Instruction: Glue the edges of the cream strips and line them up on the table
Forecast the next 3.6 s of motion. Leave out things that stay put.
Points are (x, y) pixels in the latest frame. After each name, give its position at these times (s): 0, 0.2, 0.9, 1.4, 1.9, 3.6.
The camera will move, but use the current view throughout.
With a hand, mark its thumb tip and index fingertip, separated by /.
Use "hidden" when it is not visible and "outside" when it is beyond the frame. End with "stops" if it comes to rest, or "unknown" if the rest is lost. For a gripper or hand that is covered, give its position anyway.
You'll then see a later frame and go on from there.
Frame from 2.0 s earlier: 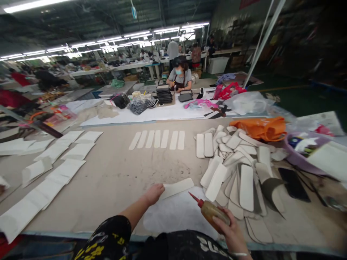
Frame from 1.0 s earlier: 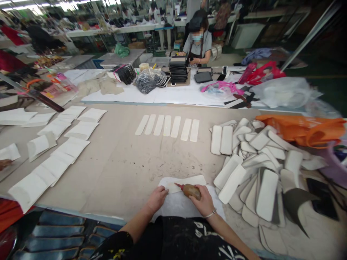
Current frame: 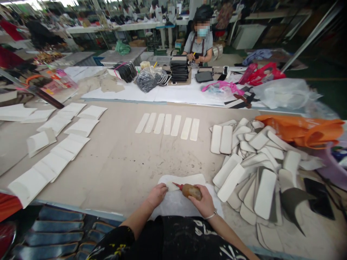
glue bottle with red nozzle: (190, 191) (185, 189) (204, 194) (201, 193) (219, 190) hidden
cream strip: (185, 181) (186, 181) (185, 181) (184, 180) (184, 181) (213, 121)
left hand: (166, 191)/(169, 192) (166, 190)/(168, 192) (167, 190)/(168, 192) (167, 189)/(167, 193) (167, 189)/(167, 193) (207, 112)/(205, 114)
right hand: (191, 196)/(195, 187) (186, 194)/(189, 185) (205, 199)/(207, 191) (201, 199)/(204, 190) (219, 193)/(224, 187) unknown

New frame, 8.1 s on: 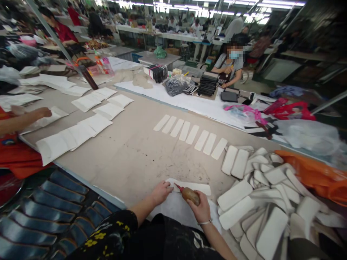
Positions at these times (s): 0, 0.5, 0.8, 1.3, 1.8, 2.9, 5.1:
glue bottle with red nozzle: (189, 194) (210, 200) (221, 205) (192, 197) (196, 203) (220, 204) hidden
cream strip: (191, 188) (189, 188) (190, 188) (191, 188) (190, 187) (190, 186) (144, 111)
left hand: (169, 192)/(173, 190) (170, 191)/(172, 190) (171, 190)/(171, 192) (172, 191)/(171, 192) (172, 191)/(171, 193) (172, 190)/(171, 192) (141, 114)/(142, 116)
right hand: (189, 199)/(194, 192) (209, 204)/(215, 200) (220, 208)/(227, 206) (191, 201)/(197, 194) (196, 207)/(201, 200) (219, 207)/(225, 204) unknown

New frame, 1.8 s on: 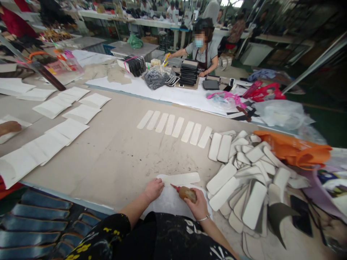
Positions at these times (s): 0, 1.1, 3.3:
glue bottle with red nozzle: (186, 194) (209, 190) hidden
cream strip: (181, 179) (180, 178) (120, 109)
left hand: (163, 187)/(162, 189) (163, 186)/(162, 188) (118, 113)/(119, 115)
right hand: (186, 198)/(191, 191) (207, 194)/(213, 189) unknown

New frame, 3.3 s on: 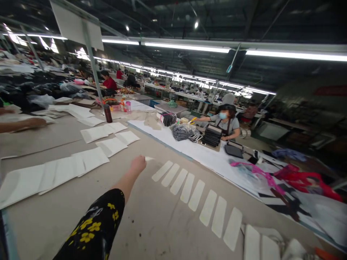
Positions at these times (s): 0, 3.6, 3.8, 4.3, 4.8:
cream strip: (148, 159) (157, 167) stops
left hand: (145, 160)/(144, 161) outside outside outside outside

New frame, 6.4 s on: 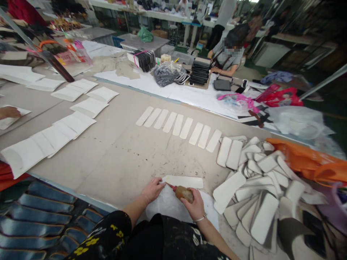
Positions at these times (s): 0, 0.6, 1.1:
glue bottle with red nozzle: (183, 194) (215, 202) (192, 192)
right hand: (183, 197)/(188, 190) (214, 206)/(220, 201) (192, 197)/(196, 190)

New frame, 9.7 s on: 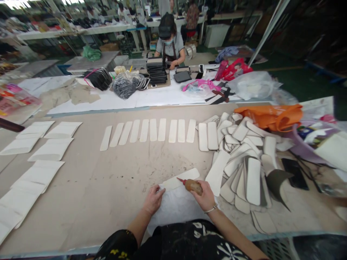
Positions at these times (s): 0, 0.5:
glue bottle with red nozzle: (192, 186) (209, 181)
right hand: (193, 190)/(195, 182) (209, 183)/(214, 178)

